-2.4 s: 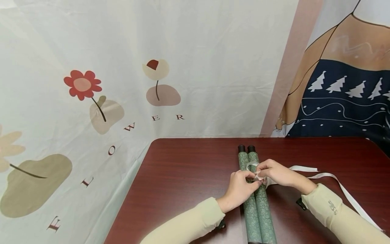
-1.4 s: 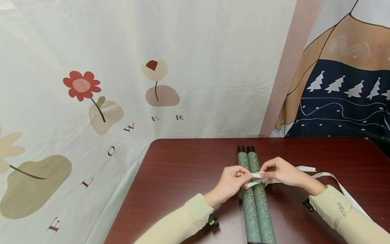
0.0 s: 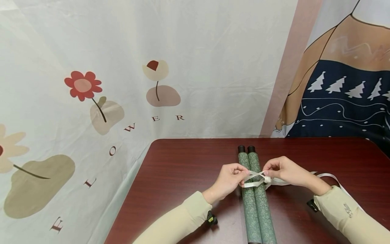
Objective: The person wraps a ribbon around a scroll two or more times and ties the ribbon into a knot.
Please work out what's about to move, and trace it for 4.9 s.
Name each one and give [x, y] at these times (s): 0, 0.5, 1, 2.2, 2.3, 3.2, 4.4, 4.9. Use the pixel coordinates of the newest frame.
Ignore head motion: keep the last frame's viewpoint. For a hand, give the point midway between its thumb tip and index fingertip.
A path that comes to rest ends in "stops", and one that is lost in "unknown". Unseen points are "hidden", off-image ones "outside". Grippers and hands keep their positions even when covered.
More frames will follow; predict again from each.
left hand: [245, 175] [245, 170] [246, 171] [244, 167] [244, 167] [245, 168] [241, 167] [229, 169]
right hand: [260, 175] [258, 173] [256, 175] [253, 176] [253, 179] [255, 175] [263, 184] [273, 181]

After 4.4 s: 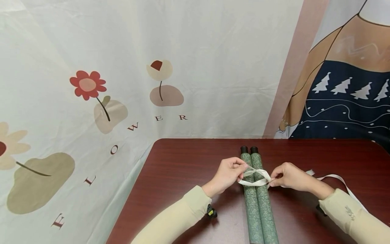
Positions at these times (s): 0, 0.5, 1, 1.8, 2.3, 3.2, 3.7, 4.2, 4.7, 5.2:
left hand: [243, 168] [232, 169] [217, 174] [195, 174] [186, 176] [178, 175] [178, 178] [178, 178] stops
right hand: [266, 185] [276, 182] [286, 178] [303, 179] [309, 180] [319, 184] stops

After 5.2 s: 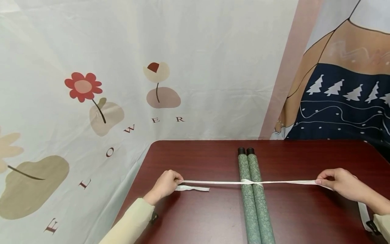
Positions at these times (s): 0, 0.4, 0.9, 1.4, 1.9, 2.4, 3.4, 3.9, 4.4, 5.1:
left hand: [176, 183] [182, 180] [222, 183] [229, 195] [234, 184] [235, 170] [234, 166] [234, 161] [237, 160] [240, 165]
right hand: [312, 183] [311, 182] [310, 182] [310, 183] [309, 183] [309, 186] [340, 190] unknown

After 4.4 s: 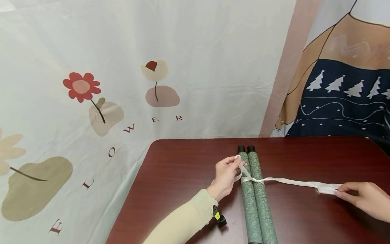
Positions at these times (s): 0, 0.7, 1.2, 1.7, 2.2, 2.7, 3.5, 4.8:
left hand: [237, 159] [241, 163] [242, 163] [243, 162] [242, 159] [242, 160] [235, 174] [236, 183]

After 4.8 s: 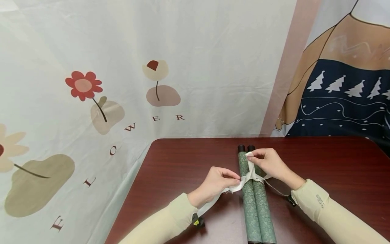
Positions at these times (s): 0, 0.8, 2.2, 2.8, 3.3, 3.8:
left hand: [235, 182] [269, 201] [241, 159] [243, 161] [242, 162] [240, 163]
right hand: [243, 158] [241, 161] [239, 163] [249, 184] [263, 199] [290, 211]

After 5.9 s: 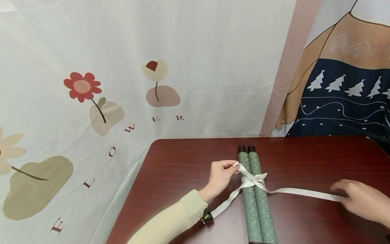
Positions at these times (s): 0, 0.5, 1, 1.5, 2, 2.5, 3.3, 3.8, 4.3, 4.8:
left hand: [235, 165] [237, 166] [250, 183] [258, 202] [260, 210] [257, 215] [254, 182] [253, 179] [251, 175] [255, 176]
right hand: [325, 196] [268, 195] [266, 188] [267, 183] [264, 175] [265, 173] [263, 176] [263, 176] [259, 179] [255, 177]

